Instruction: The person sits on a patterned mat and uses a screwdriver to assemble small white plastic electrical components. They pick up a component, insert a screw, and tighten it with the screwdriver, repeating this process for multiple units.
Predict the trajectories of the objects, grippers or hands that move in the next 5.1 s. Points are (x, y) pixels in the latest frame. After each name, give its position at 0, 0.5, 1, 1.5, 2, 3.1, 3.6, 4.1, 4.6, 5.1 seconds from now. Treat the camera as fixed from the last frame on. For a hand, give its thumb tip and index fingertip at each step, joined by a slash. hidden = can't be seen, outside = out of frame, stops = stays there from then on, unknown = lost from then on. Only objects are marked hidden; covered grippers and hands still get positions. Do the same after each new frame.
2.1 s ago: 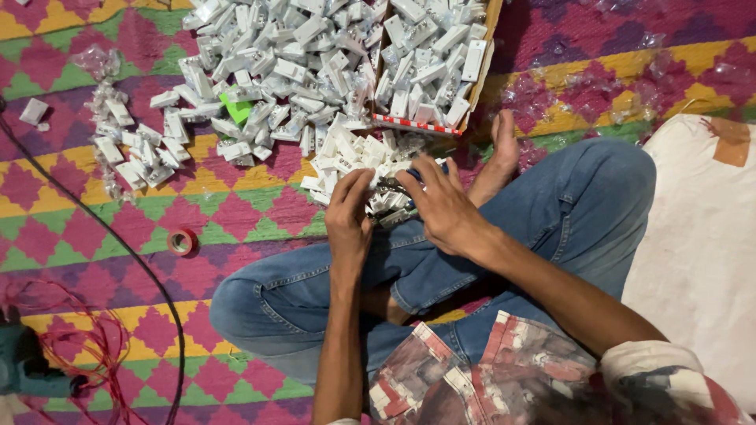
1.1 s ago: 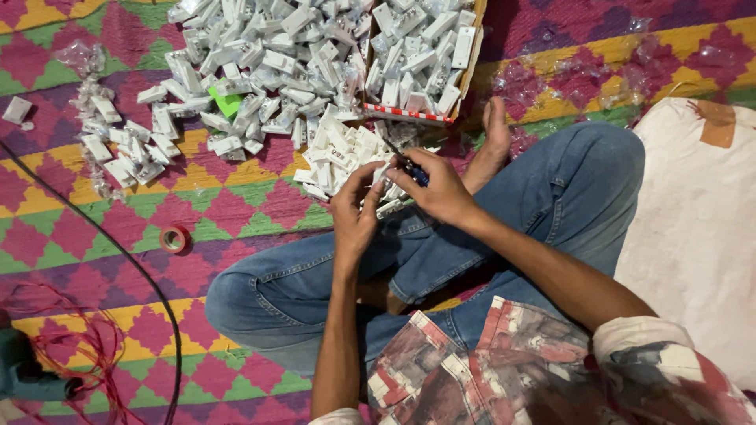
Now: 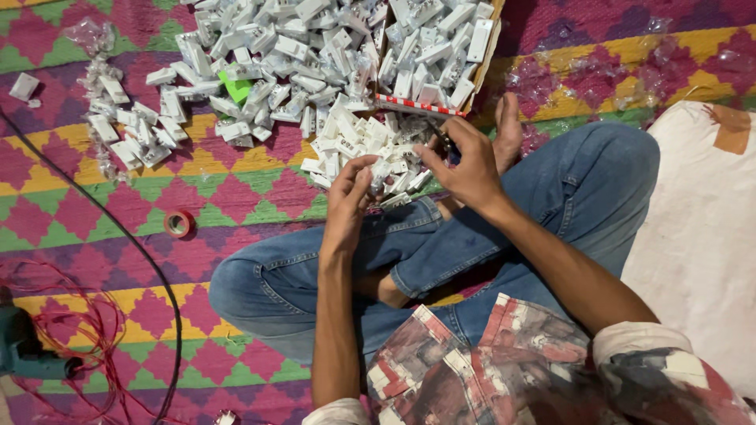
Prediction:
blue-handled cutting pliers: (449, 146) (425, 167) (408, 179) (405, 186) (411, 177) (415, 170) (410, 173) (408, 174) (421, 176) (404, 173)
small white plastic switch: (377, 175) (379, 171) (386, 182) (380, 181) (382, 171) (385, 182) (385, 183) (388, 182) (396, 186) (387, 185)
left hand: (367, 169)/(377, 159) (380, 177)/(380, 154) (388, 183)/(393, 168) (364, 168)/(374, 160) (382, 177)/(380, 160) (395, 188)/(384, 162) (394, 190)/(386, 164) (407, 194)/(394, 171) (405, 197)/(400, 175) (391, 191)/(386, 168)
right hand: (419, 148)/(436, 146) (400, 176)/(401, 154) (409, 191)/(400, 168) (414, 193)/(401, 180) (393, 185)/(389, 161) (392, 187)/(401, 174) (390, 189)/(402, 172) (396, 186)/(409, 172) (405, 184)/(409, 170) (404, 187)/(409, 171)

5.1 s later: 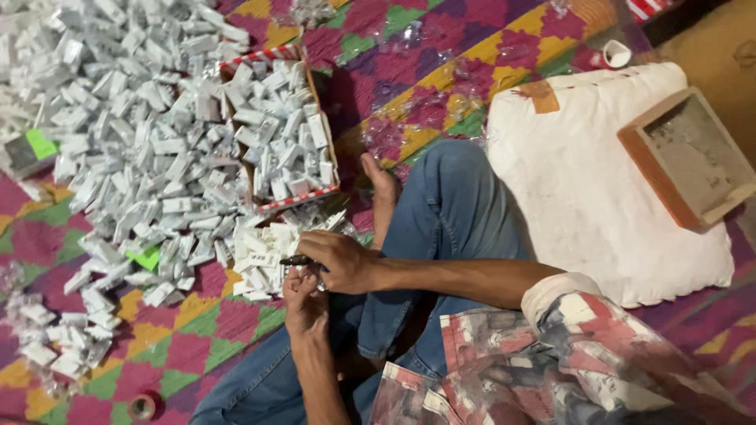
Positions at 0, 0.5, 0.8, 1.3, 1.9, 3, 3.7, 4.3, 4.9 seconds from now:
blue-handled cutting pliers: (302, 261) (310, 260) (306, 264) (308, 267) (307, 289) (335, 237) (338, 226) (331, 234) (292, 258)
small white plastic switch: (302, 275) (305, 278) (307, 279) (308, 282) (313, 297) (315, 253) (311, 254) (309, 260) (284, 275)
left hand: (313, 276)/(303, 259) (299, 271)/(301, 264) (301, 267)/(303, 259) (287, 272)/(302, 266) (277, 274)/(299, 270) (323, 252)/(321, 251) (313, 257)/(310, 245) (306, 255)/(305, 255) (257, 270)/(279, 259)
right hand: (309, 271)/(305, 258) (316, 275)/(307, 256) (327, 267)/(308, 256) (322, 272)/(311, 260) (325, 296)/(308, 283) (323, 245)/(324, 241) (329, 233)/(324, 224) (315, 239)/(319, 239) (296, 269)/(290, 250)

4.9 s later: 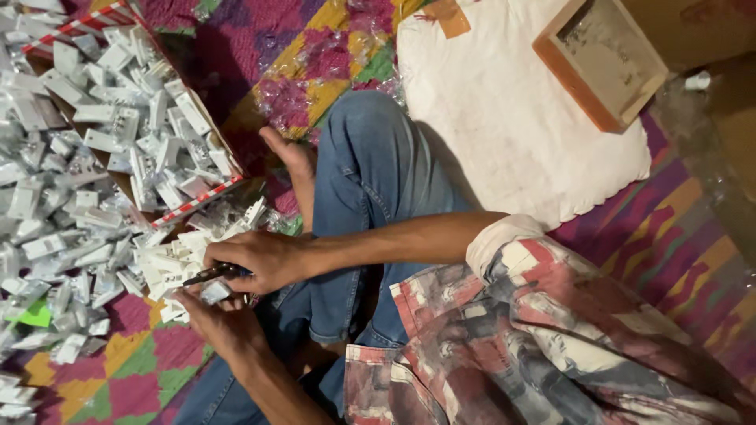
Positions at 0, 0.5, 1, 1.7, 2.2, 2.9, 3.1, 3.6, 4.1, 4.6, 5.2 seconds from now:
blue-handled cutting pliers: (216, 273) (210, 281) (264, 161) (236, 200) (227, 231) (228, 206) (224, 207) (237, 247) (235, 296) (242, 313) (274, 154)
small white plastic switch: (214, 292) (215, 301) (210, 289) (202, 273) (210, 289) (224, 280) (222, 281) (228, 270) (230, 265) (233, 264) (228, 271)
clear plastic wrapper: hidden hidden hidden hidden (225, 261) (230, 247) (229, 247) (231, 253) (232, 243) (236, 250) (240, 116)
left hand: (178, 295)/(202, 273) (198, 295)/(208, 296) (210, 280)/(219, 278) (210, 272)/(196, 259) (209, 268)/(209, 277) (234, 263)/(234, 255) (228, 262)/(231, 260) (242, 250)/(235, 246) (243, 252)/(225, 234) (241, 240)/(240, 249) (233, 245)/(235, 244)
right hand: (225, 282)/(211, 264) (216, 295)/(207, 276) (241, 168)/(246, 148) (233, 224)/(237, 221) (229, 245)/(232, 249) (226, 218)/(223, 218) (222, 225)/(221, 224) (235, 265)/(219, 252) (254, 296)/(224, 285) (258, 311)/(227, 304) (243, 115)/(245, 110)

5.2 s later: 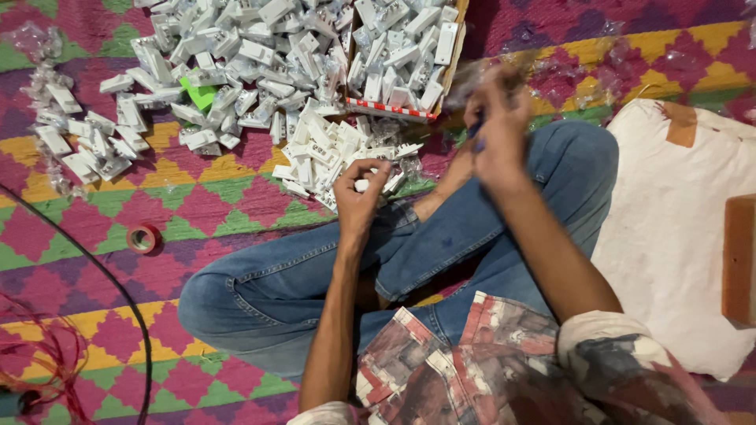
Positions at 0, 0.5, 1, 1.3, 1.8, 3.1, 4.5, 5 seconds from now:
blue-handled cutting pliers: (478, 128) (458, 125) (394, 170) (394, 162) (395, 161) (377, 170) (369, 190) (382, 187)
small white plastic switch: (364, 184) (355, 174) (333, 169) hidden hidden hidden hidden hidden
small white plastic switch: hidden hidden hidden hidden hidden (187, 120) (330, 155) (331, 156)
left hand: (386, 169)/(384, 169) (373, 171)/(364, 158) (347, 169)/(333, 142) (307, 172)/(289, 150) (208, 159)/(188, 127) (209, 129)/(189, 118) (334, 159)/(330, 143) (339, 160)/(332, 143)
right hand: (489, 81)/(490, 80) (448, 104)/(446, 94) (379, 181)/(377, 166) (391, 183)/(376, 163) (391, 186)/(376, 160) (393, 196)/(375, 160) (386, 212)/(359, 183) (385, 207)/(374, 196)

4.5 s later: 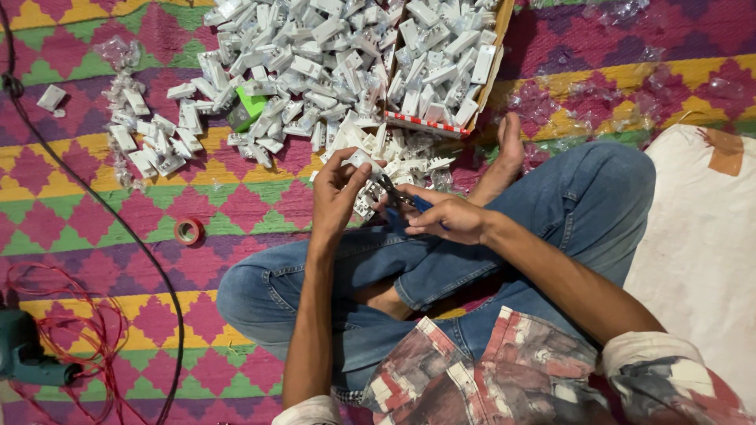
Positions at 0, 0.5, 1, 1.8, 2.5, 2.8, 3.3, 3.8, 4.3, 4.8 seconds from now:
small white plastic switch: (363, 163) (364, 163) (340, 148) (349, 160) (354, 160) (353, 160) (359, 167) (365, 171) (369, 172) (381, 175)
left hand: (366, 166)/(364, 151) (371, 167)/(365, 152) (345, 156)/(342, 154) (351, 159)/(343, 156) (354, 160)/(348, 155) (343, 157)/(342, 154) (360, 168)/(355, 160) (365, 177)/(360, 159) (371, 180)/(364, 161) (381, 178)/(375, 164)
right hand: (412, 220)/(388, 191) (412, 215)/(402, 205) (407, 217)/(388, 200) (412, 220)/(380, 198) (413, 220)/(396, 188) (415, 221)/(386, 182) (412, 223)/(388, 204) (415, 218)/(389, 204) (417, 219)/(398, 208) (420, 219)/(406, 188)

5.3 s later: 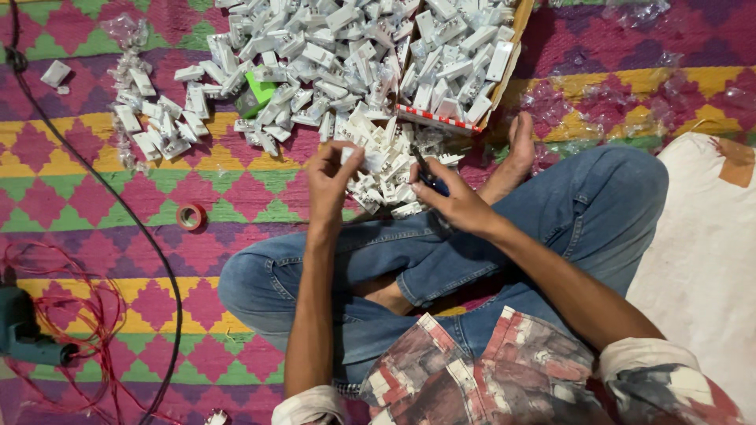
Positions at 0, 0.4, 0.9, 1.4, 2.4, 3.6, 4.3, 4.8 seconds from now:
blue-handled cutting pliers: (426, 174) (422, 181) (417, 193) (421, 183) (418, 186) (445, 161) (423, 175) (435, 167)
small white plastic switch: (352, 157) (381, 177) (387, 179) (400, 182) (393, 179) (401, 174) stops
left hand: (360, 153)/(358, 152) (388, 165)/(381, 182) (394, 165)/(387, 187) (400, 170)/(396, 185) (395, 170)/(394, 180) (396, 174)/(405, 165) (401, 180)/(396, 167) (401, 182)/(394, 166)
right hand: (411, 188)/(409, 181) (404, 194)/(408, 174) (413, 199)/(408, 179) (414, 189)/(415, 174) (411, 194)/(414, 172) (423, 165)/(429, 162) (415, 180)/(419, 159) (425, 173)/(424, 161)

